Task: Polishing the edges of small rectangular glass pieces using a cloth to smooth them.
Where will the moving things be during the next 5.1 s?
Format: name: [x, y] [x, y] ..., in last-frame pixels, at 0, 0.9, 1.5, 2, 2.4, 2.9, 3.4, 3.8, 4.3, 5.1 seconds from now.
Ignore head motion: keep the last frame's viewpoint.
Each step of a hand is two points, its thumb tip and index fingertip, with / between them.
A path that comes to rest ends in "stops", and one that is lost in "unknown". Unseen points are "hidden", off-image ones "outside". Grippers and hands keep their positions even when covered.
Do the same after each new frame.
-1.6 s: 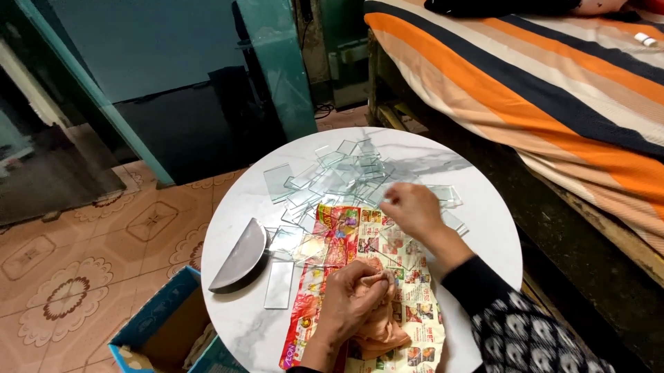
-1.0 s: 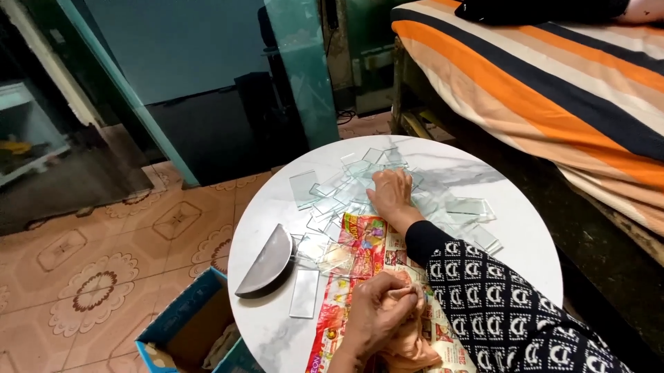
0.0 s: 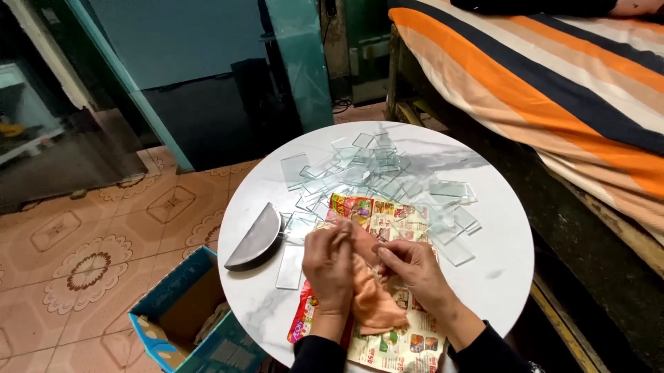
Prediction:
small rectangular glass piece: [361, 241] [362, 235] [362, 240] [362, 234] [370, 228] [371, 235] [378, 235] [377, 237] [379, 244] [381, 231]
left hand: [353, 237]/[354, 231] [370, 246]/[370, 241] [369, 245]/[370, 244] [367, 248]/[368, 242] [363, 244]/[360, 236] [371, 243]/[366, 235] [378, 251]/[373, 241] [368, 242]/[365, 232] [367, 243]/[366, 234] [377, 247]/[372, 240]
right hand: [379, 256]/[370, 252] [380, 253]/[370, 246] [377, 253]/[367, 246] [380, 251]/[371, 244] [393, 247]/[385, 232] [382, 242]/[369, 237] [389, 232]/[371, 254] [385, 231]/[369, 249] [388, 232]/[368, 246] [392, 232]/[384, 221]

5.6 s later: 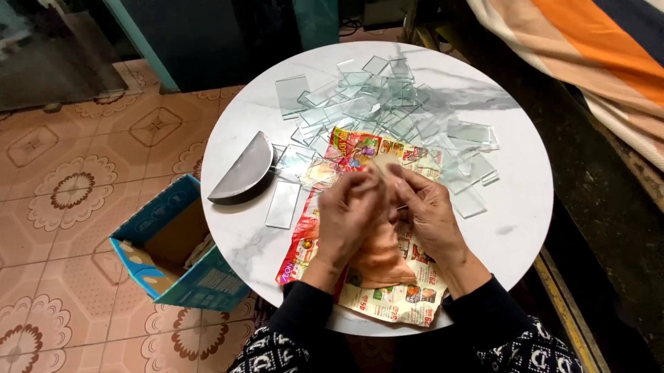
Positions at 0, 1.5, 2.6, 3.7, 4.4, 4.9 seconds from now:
small rectangular glass piece: hidden hidden hidden hidden [354, 158] [362, 173]
left hand: [385, 192]/[384, 182] [369, 182]/[364, 173] [370, 189]/[364, 185] [373, 191]/[365, 187] [368, 191]/[364, 181] [365, 192]/[370, 186]
right hand: [401, 179]/[394, 162] [399, 180]/[385, 194] [426, 150]/[436, 143] [351, 127]/[352, 105] [363, 158]/[362, 172] [374, 185]/[374, 198]

